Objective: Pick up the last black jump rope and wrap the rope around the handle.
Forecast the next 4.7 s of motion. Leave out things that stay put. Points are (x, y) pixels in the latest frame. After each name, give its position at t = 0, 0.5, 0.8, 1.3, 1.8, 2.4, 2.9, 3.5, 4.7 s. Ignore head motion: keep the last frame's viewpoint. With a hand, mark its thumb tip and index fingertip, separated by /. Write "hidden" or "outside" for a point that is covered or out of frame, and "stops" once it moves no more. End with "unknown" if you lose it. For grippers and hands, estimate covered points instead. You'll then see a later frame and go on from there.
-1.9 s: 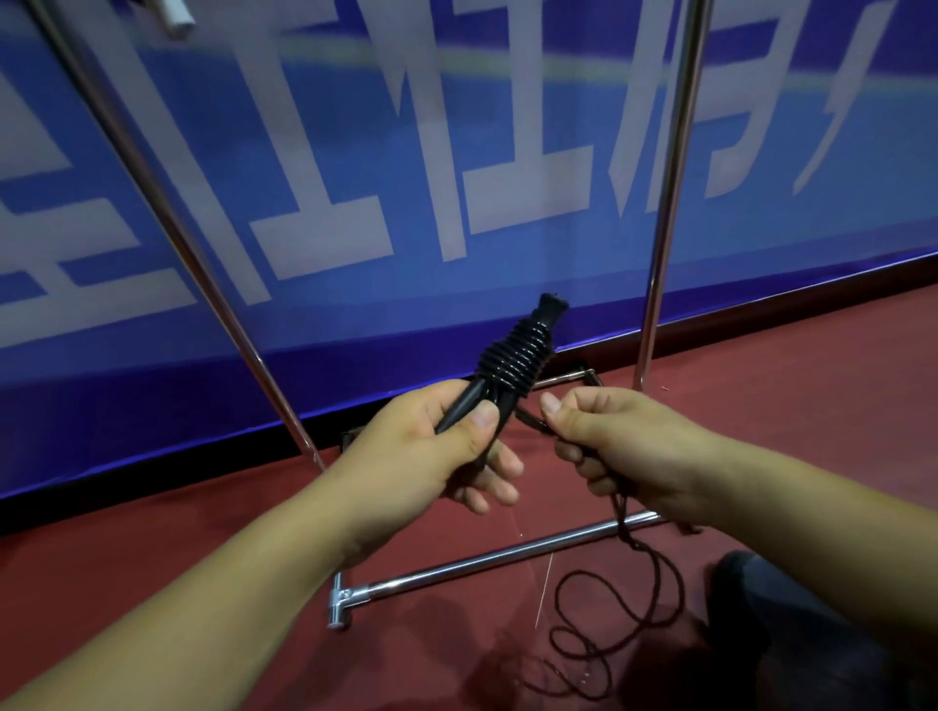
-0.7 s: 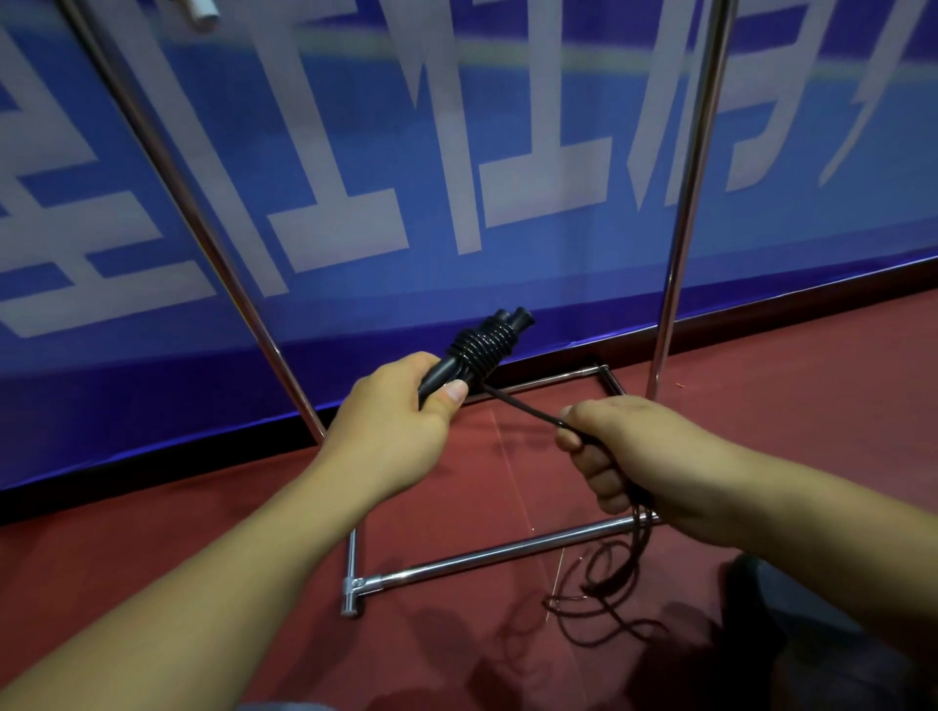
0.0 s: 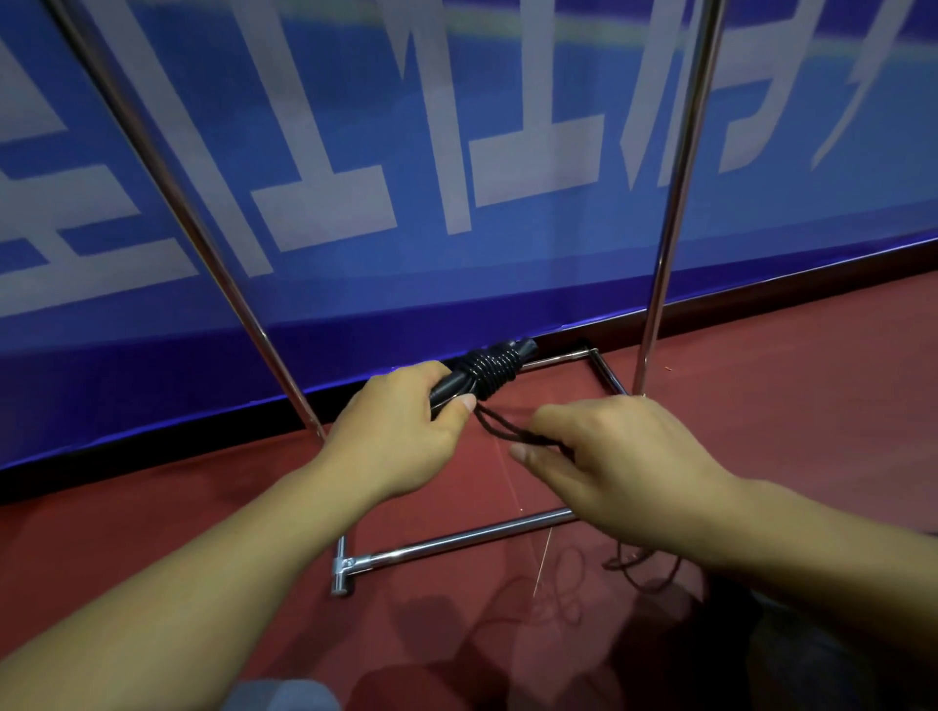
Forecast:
black jump rope: (484, 372) (550, 451) (563, 472) (571, 439) (539, 369) (446, 275) (478, 326) (482, 344) (530, 427)
left hand: (470, 392)/(455, 400) (530, 470)/(513, 471) (542, 494)/(520, 492) (537, 476)/(522, 482) (515, 395)/(511, 420) (426, 296)/(461, 318) (460, 337)/(468, 370) (465, 355)/(451, 377) (512, 441)/(494, 443)
right hand: (518, 447)/(548, 455) (535, 398)/(545, 401) (538, 419)/(553, 425) (547, 419)/(545, 416) (537, 402)/(543, 433) (536, 341)/(551, 370) (533, 374)/(550, 399) (517, 392)/(525, 432) (542, 384)/(564, 405)

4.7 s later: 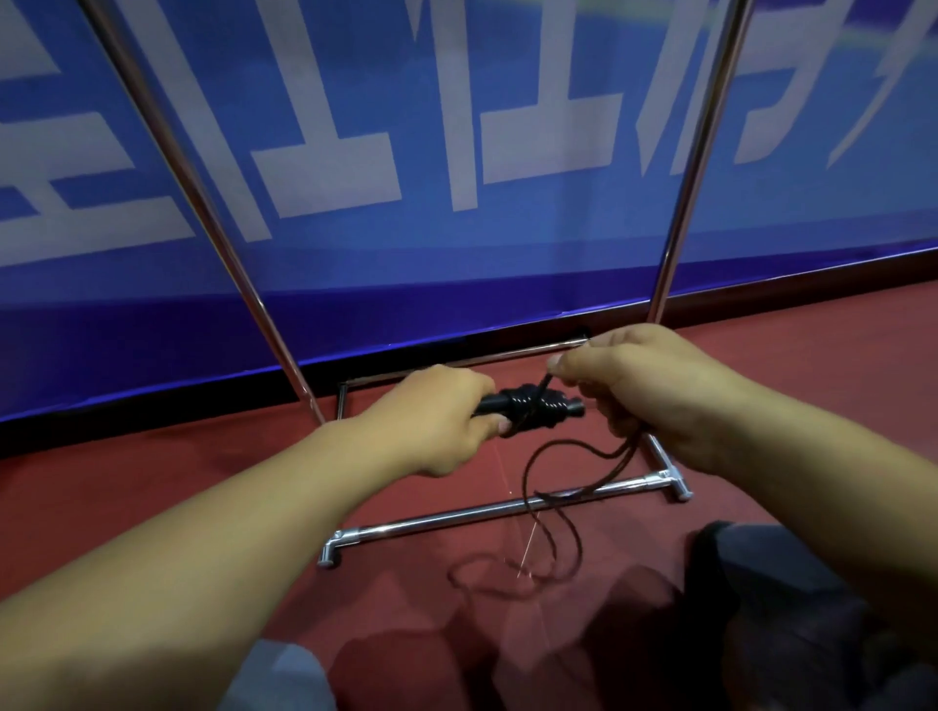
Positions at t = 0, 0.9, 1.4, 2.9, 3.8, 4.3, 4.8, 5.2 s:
black jump rope: (528, 408) (583, 471) (599, 423) (481, 316) (460, 318) (509, 400) (566, 464) (555, 500)
left hand: (509, 420)/(490, 422) (551, 483)/(536, 490) (557, 451)/(544, 469) (462, 324)/(458, 351) (442, 328)/(430, 349) (487, 404)/(477, 409) (534, 465)/(520, 473) (513, 487)/(510, 495)
right hand: (543, 364)/(564, 386) (538, 378)/(565, 381) (549, 392)/(557, 388) (526, 386)/(543, 423) (521, 381)/(523, 434) (529, 366)/(545, 398) (530, 371)/(560, 372) (558, 400)/(583, 395)

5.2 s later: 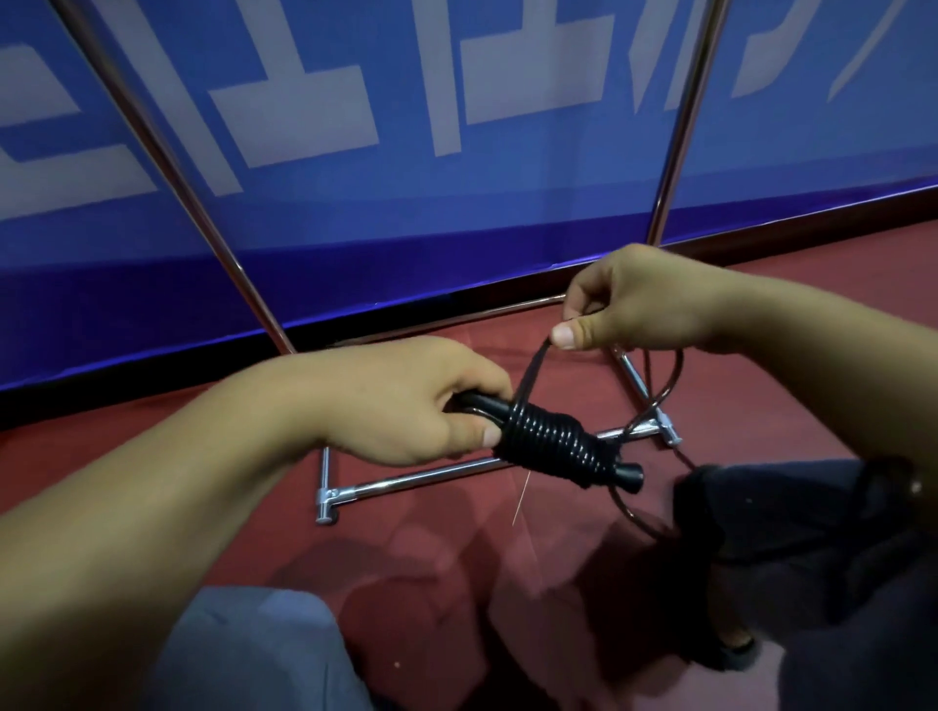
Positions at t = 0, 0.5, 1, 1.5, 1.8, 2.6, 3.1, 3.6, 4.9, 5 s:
black jump rope: (545, 441) (534, 468) (562, 348) (485, 246) (483, 255) (481, 262) (449, 266) (457, 300) (601, 409) (601, 408)
left hand: (502, 430)/(499, 437) (486, 450)/(487, 457) (504, 371)/(505, 380) (454, 279)/(468, 297) (461, 277)/(460, 310) (455, 277)/(444, 293) (425, 275)/(413, 288) (434, 306)/(419, 319) (551, 402)/(534, 416) (552, 400)/(543, 417)
right hand: (547, 340)/(573, 336) (539, 357)/(551, 356) (557, 344)/(562, 346) (501, 351)/(522, 364) (494, 375)/(533, 375) (497, 357)/(485, 382) (505, 341)/(505, 365) (534, 305)/(563, 339) (534, 296)/(550, 306) (538, 302)/(556, 313)

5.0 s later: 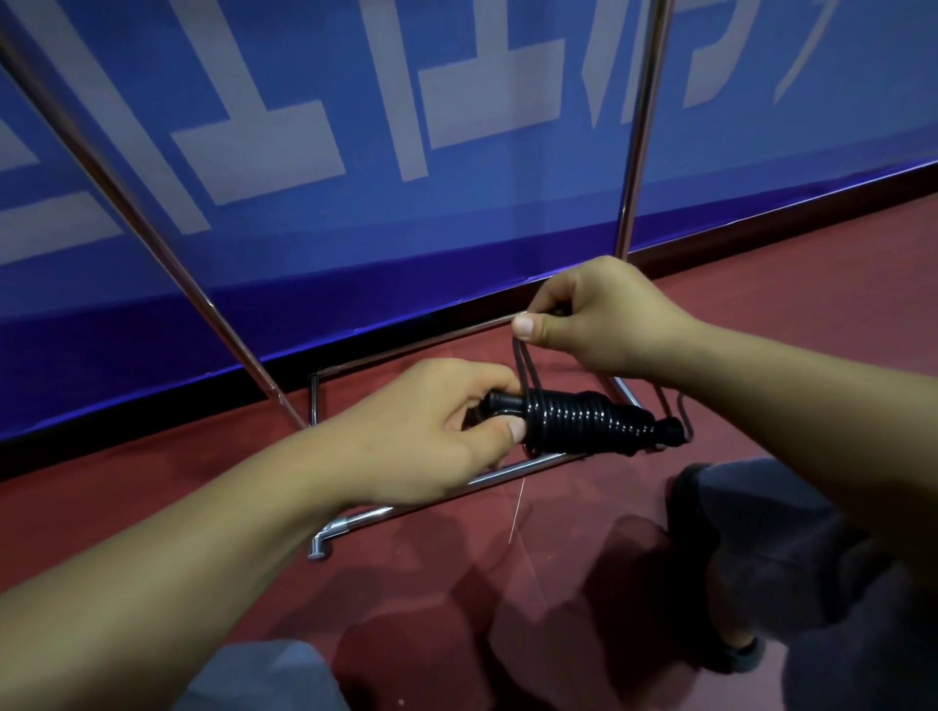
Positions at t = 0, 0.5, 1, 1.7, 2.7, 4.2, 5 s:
black jump rope: (577, 422) (578, 310) (485, 277) (456, 276) (440, 344) (583, 383) (495, 264)
left hand: (526, 420)/(519, 438) (495, 338)/(518, 361) (435, 289)/(444, 333) (422, 278)/(422, 322) (420, 341)/(402, 355) (503, 371)/(494, 395) (434, 285)/(451, 294)
right hand: (508, 321)/(527, 330) (541, 341)/(537, 336) (472, 375)/(486, 397) (481, 356)/(469, 372) (484, 378)/(497, 395) (516, 342)/(521, 344) (459, 402)/(462, 411)

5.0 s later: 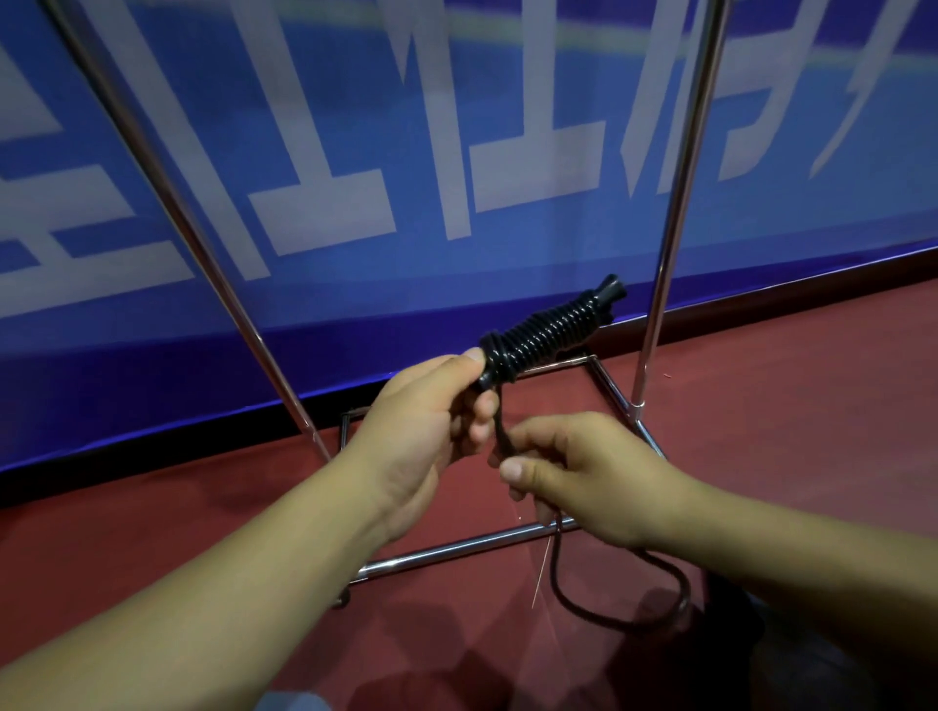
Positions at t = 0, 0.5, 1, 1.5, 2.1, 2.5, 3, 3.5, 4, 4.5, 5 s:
black jump rope: (542, 336) (527, 379) (518, 388) (521, 371) (497, 350) (526, 355) (536, 351) (495, 358) (519, 448) (571, 497) (618, 522)
left hand: (484, 353)/(499, 361) (486, 375)/(486, 407) (493, 391)/(478, 403) (474, 375)/(481, 398) (459, 355)/(468, 371) (497, 360)/(499, 385) (509, 352)/(507, 377) (465, 359)/(455, 380) (496, 433)/(482, 444) (535, 475)/(517, 490) (573, 489)/(543, 503)
right hand: (501, 465)/(504, 475) (500, 490)/(502, 492) (499, 504)/(509, 497) (524, 492)/(519, 497) (507, 512)/(506, 514) (529, 426)/(517, 430) (538, 427)/(530, 447) (548, 445)/(541, 485) (556, 466)/(579, 467) (568, 421)/(589, 434) (570, 439)/(574, 440)

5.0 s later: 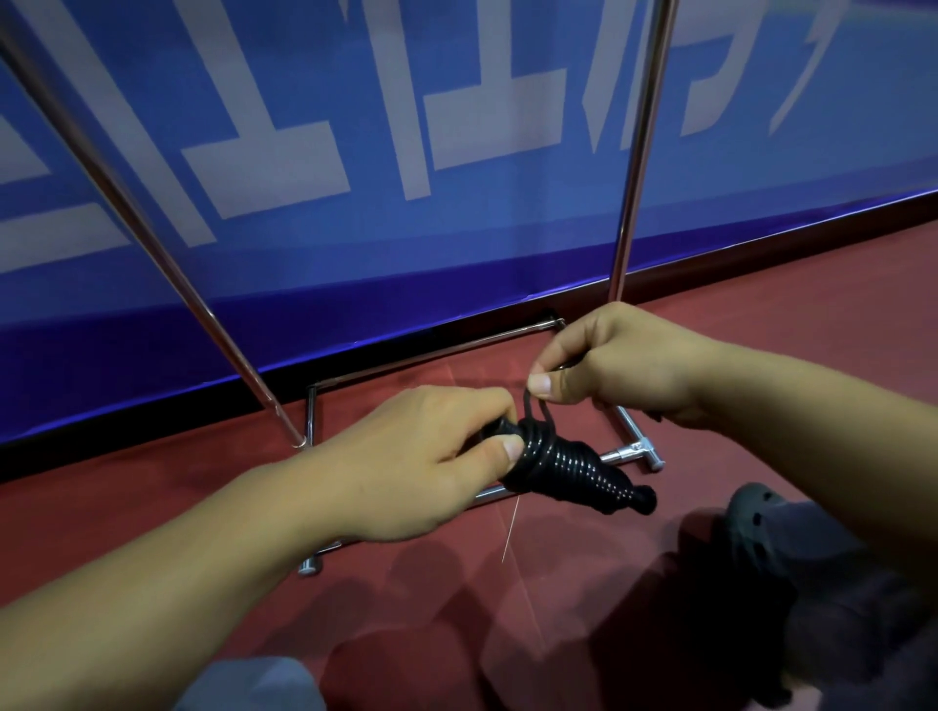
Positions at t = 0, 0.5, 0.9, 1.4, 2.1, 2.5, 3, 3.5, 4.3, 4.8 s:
black jump rope: (567, 471) (552, 414) (577, 471) (561, 332) (506, 317) (495, 348) (492, 399) (551, 414) (521, 349) (485, 373)
left hand: (521, 440)/(494, 456) (493, 379)/(482, 408) (521, 437)/(506, 460) (469, 339)/(483, 375) (451, 307)/(448, 360) (460, 330)/(438, 372) (481, 385)/(464, 405) (505, 388)/(494, 410) (475, 257)/(545, 297) (495, 266)/(498, 275)
right hand: (522, 394)/(526, 394) (543, 339)/(540, 345) (513, 377)/(517, 384) (499, 381)/(509, 387) (466, 410)/(463, 422) (477, 402)/(486, 418) (491, 383)/(516, 394) (498, 342)/(533, 376) (536, 270)/(538, 315) (528, 273)/(518, 298)

